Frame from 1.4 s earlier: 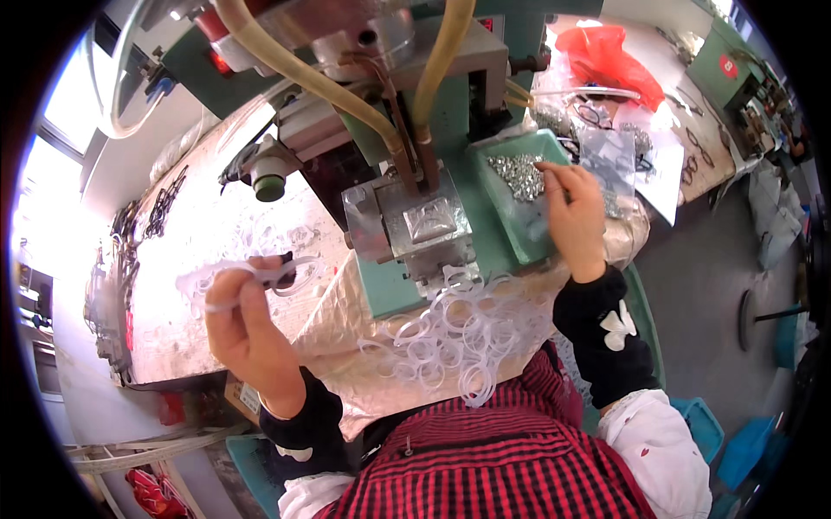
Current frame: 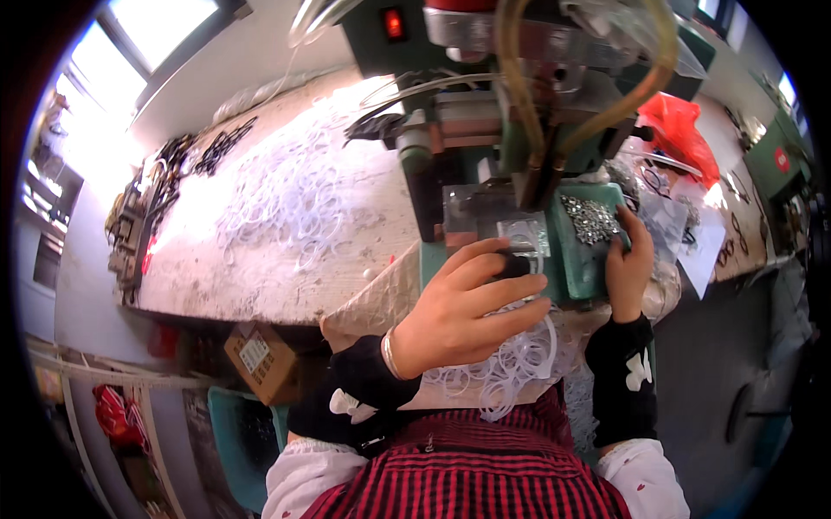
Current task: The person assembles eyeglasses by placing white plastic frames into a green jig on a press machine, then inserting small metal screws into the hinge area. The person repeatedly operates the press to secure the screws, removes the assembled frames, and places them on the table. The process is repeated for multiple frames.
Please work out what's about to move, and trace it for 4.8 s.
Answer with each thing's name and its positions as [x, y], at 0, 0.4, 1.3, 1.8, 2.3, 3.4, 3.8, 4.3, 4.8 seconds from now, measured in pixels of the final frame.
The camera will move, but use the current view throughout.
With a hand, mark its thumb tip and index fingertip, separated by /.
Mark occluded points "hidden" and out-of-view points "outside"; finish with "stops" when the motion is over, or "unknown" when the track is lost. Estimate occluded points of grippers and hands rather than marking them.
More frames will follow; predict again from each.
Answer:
white plastic eyeglass frame: [532, 309] [516, 303] [516, 303] [516, 303] hidden hidden hidden hidden hidden
white plastic eyeglass frame: hidden hidden hidden [334, 207] [329, 252] [528, 297] stops
left hand: [513, 317]/[542, 302] [479, 320]/[488, 289] [432, 241]/[421, 216] [336, 206]/[337, 204] [317, 226]/[365, 212] [544, 271]/[548, 292] [483, 325]/[483, 324] [333, 231]/[332, 224] [300, 196]/[310, 192]
right hand: [620, 233]/[625, 208] [589, 225]/[595, 215] [597, 225]/[600, 221] [574, 228]/[573, 218] [525, 224]/[542, 188] [605, 227]/[608, 223] [607, 237]/[605, 226] [594, 239]/[596, 230] [558, 232]/[563, 212]

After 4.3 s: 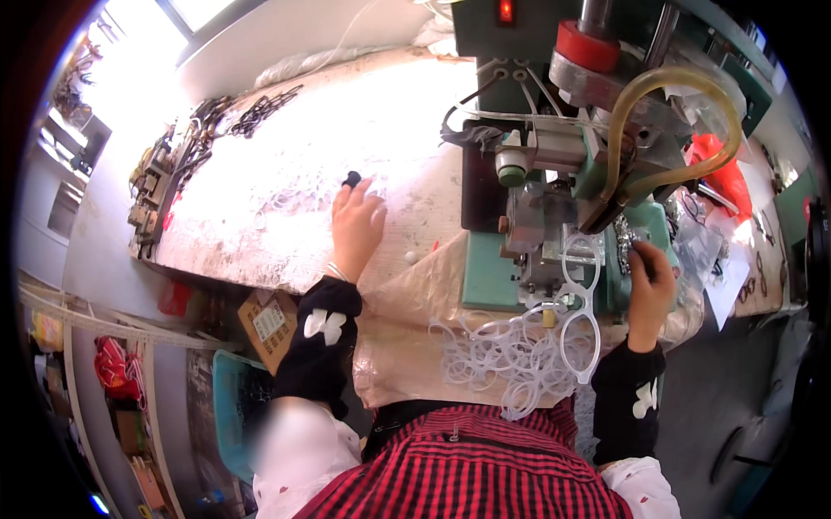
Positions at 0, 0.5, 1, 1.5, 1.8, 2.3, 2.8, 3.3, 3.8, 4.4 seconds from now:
white plastic eyeglass frame: hidden [373, 171] [427, 278] [588, 307] [581, 309] [581, 311] [581, 311] [581, 311] hidden hidden
white plastic eyeglass frame: hidden hidden hidden hidden hidden hidden hidden [372, 217] [584, 300] [579, 307]
left hand: [379, 207]/[379, 201] [351, 167]/[361, 164] [394, 214]/[427, 253] [591, 287]/[597, 337] [554, 292]/[559, 340] [393, 179]/[384, 177] [422, 227]/[397, 237] [376, 212]/[382, 221] [557, 322]/[582, 315] [472, 331]/[479, 330]
right hand: [638, 258]/[641, 249] [613, 246]/[621, 227] [594, 233]/[612, 198] [659, 280]/[673, 259] [636, 259]/[642, 254] [642, 255]/[644, 247] [629, 263]/[631, 252] [589, 232]/[608, 196] [640, 256]/[646, 246] [646, 264]/[651, 256]

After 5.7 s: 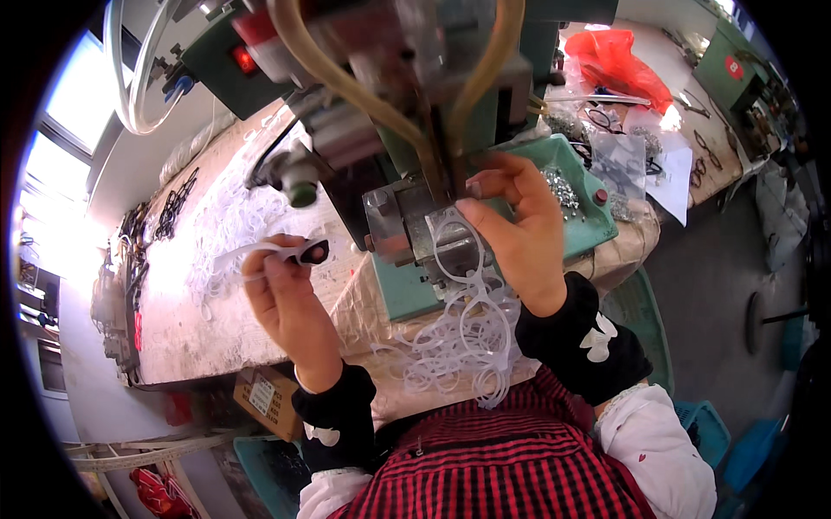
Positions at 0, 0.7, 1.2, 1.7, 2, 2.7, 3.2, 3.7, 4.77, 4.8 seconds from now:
white plastic eyeglass frame: [267, 253] [483, 290] [478, 288] [478, 288] [478, 288] hidden hidden hidden hidden hidden
white plastic eyeglass frame: hidden hidden hidden hidden [309, 240] [265, 198] [458, 280] [490, 276] [265, 203] [267, 213]
left hand: [266, 264]/[274, 242] [469, 304]/[491, 288] [290, 337]/[249, 324] [316, 249]/[306, 243] [306, 244]/[305, 246] [245, 212]/[251, 177] [440, 296]/[453, 285] [477, 292]/[500, 272] [264, 221]/[268, 179] [272, 233]/[273, 190]
right hand: [468, 209]/[478, 163] [571, 198]/[577, 177] [552, 190]/[557, 188] [582, 214]/[582, 206] [535, 214]/[530, 203] [456, 209]/[467, 172] [535, 192]/[541, 152] [561, 212]/[566, 205] [540, 170]/[544, 162] [539, 170]/[544, 161]

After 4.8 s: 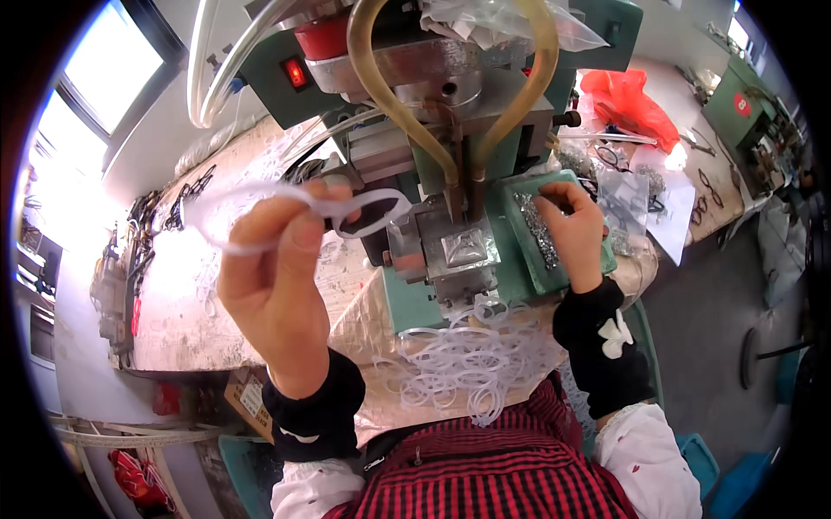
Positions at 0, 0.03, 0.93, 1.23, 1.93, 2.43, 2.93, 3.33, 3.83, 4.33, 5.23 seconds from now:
white plastic eyeglass frame: [301, 211] [304, 221] [318, 266] [293, 292] [452, 320] [452, 325] [475, 297] [480, 308] [480, 308] [480, 308] hidden
white plastic eyeglass frame: hidden hidden hidden hidden hidden hidden hidden hidden hidden [288, 265] [472, 307]
left hand: [299, 227]/[305, 190] [306, 239]/[309, 201] [306, 287]/[308, 260] [279, 287]/[281, 245] [441, 324]/[451, 317] [455, 335]/[460, 324] [469, 316]/[489, 308] [238, 309]/[231, 297] [289, 259]/[286, 258] [285, 263]/[282, 264] [482, 285]/[490, 310]
right hand: [545, 202]/[550, 195] [545, 202]/[550, 194] [507, 206]/[500, 194] [472, 233]/[475, 195] [504, 242]/[506, 227] [493, 260]/[491, 244] [533, 222]/[534, 209] [568, 218]/[570, 206] [582, 249]/[584, 240] [487, 234]/[498, 192] [521, 258]/[520, 250]

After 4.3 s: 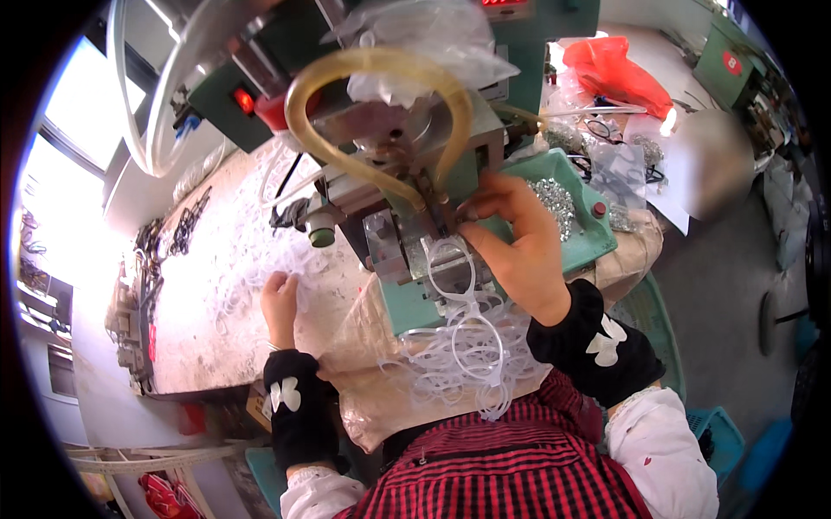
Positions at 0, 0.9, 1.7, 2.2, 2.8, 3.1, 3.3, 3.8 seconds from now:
white plastic eyeglass frame: [291, 276] [464, 305] [472, 305] [472, 305] hidden hidden hidden hidden
white plastic eyeglass frame: hidden hidden hidden hidden [220, 226] [257, 285] [411, 303] [462, 296]
white plastic eyeglass frame: hidden hidden hidden hidden hidden [292, 358] [401, 422] [448, 381]
left hand: [287, 275]/[285, 276] [469, 282]/[481, 307] [265, 242]/[262, 243] [306, 242]/[303, 236] [214, 224]/[218, 217] [229, 272]/[271, 248] [362, 293]/[445, 313] [432, 258]/[466, 282]
right hand: [471, 228]/[478, 183] [516, 247]/[514, 239] [541, 203]/[540, 194] [514, 232]/[512, 216] [455, 245]/[464, 185] [571, 243]/[574, 225] [555, 225]/[559, 220] [526, 191]/[530, 186]

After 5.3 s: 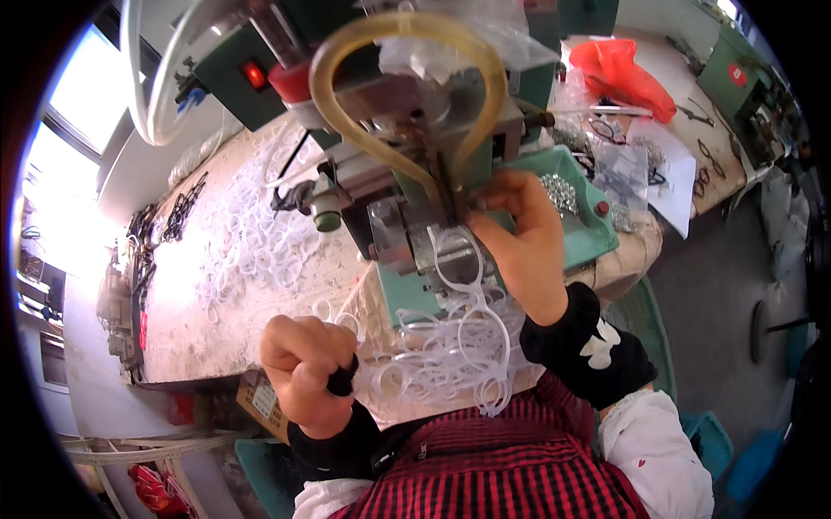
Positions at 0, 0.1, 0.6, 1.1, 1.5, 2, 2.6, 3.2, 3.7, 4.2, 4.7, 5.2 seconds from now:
white plastic eyeglass frame: hidden hidden hidden hidden hidden hidden hidden [244, 291] [474, 289] [471, 300] stops
left hand: [309, 380]/[317, 366] [361, 475]/[347, 440] [502, 406]/[492, 393] [522, 436]/[504, 396] [504, 442]/[495, 403] [324, 322]/[322, 291] [261, 247]/[257, 255] [260, 279]/[268, 244] [459, 318]/[490, 299] [370, 353]/[368, 345] [299, 299]/[302, 288] [263, 258]/[265, 264]
right hand: [469, 216]/[481, 180] [460, 221]/[471, 181] [552, 245]/[555, 225] [554, 197]/[559, 193] [536, 209]/[540, 202] [573, 212]/[574, 203] [560, 222]/[557, 212] [458, 222]/[468, 174] [576, 202]/[585, 171] [551, 200]/[554, 199] [572, 212]/[571, 203] [495, 215]/[488, 203]

